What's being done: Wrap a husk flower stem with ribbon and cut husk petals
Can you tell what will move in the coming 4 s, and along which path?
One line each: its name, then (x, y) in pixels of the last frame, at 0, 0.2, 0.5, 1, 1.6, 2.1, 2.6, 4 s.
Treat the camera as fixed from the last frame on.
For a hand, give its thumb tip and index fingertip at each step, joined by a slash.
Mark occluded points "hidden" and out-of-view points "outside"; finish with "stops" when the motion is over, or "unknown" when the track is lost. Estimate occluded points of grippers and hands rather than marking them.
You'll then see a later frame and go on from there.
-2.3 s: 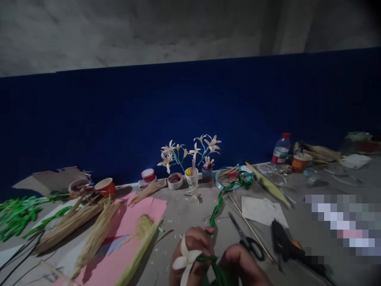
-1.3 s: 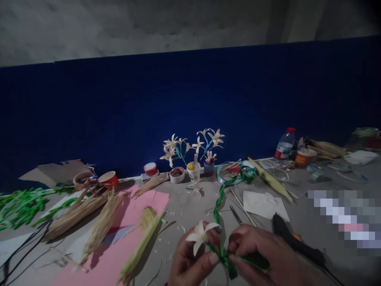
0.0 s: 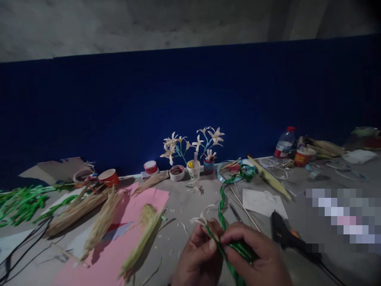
white corn husk flower with stem: (207, 226) (207, 227) (209, 226) (209, 224) (205, 223) (207, 224) (205, 225) (208, 241)
left hand: (213, 243)/(212, 239) (215, 246)/(214, 240) (219, 246)/(216, 238) (219, 240)/(214, 235) (214, 237)/(205, 230) (221, 238)/(211, 237) (222, 237)/(218, 233) (224, 247)/(223, 250)
right hand: (227, 246)/(222, 248) (223, 247)/(224, 247) (221, 248)/(228, 247) (224, 246)/(226, 245) (231, 243)/(226, 245) (227, 241)/(231, 251) (230, 238)/(231, 245) (242, 252)/(244, 256)

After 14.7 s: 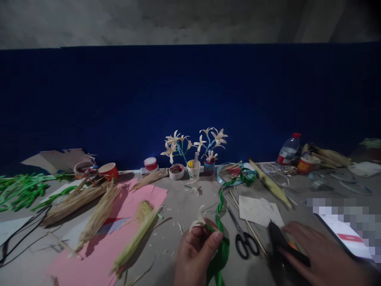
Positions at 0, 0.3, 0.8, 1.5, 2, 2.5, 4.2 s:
white corn husk flower with stem: (201, 223) (205, 225) (204, 228) (207, 230) (207, 236) (210, 246) (200, 245)
left hand: (220, 231)/(213, 235) (225, 234)/(219, 238) (226, 239)/(219, 241) (229, 243)/(224, 244) (228, 248)/(225, 246) unknown
right hand: (286, 248)/(280, 231) (247, 257)/(239, 261) (238, 253)/(231, 259) (243, 260)/(235, 265) (245, 264)/(240, 267) (243, 256)/(248, 262) unknown

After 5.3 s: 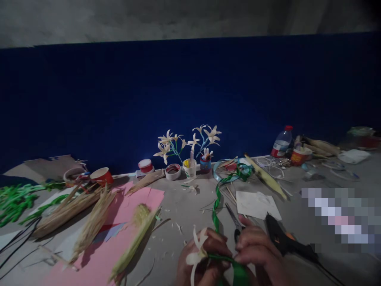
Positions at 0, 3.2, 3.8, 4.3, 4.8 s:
white corn husk flower with stem: (199, 256) (187, 277) hidden hidden (200, 284)
green ribbon: (215, 218) (214, 224) (214, 223) (214, 225) (215, 227)
left hand: (226, 261)/(230, 264) (205, 267)/(207, 266) (213, 266)/(207, 266) (211, 263)/(204, 264) (200, 252)/(196, 256)
right hand: (239, 259)/(238, 266) (221, 264)/(218, 270) (214, 256)/(216, 260) (217, 254)/(216, 255) (248, 239)/(249, 239)

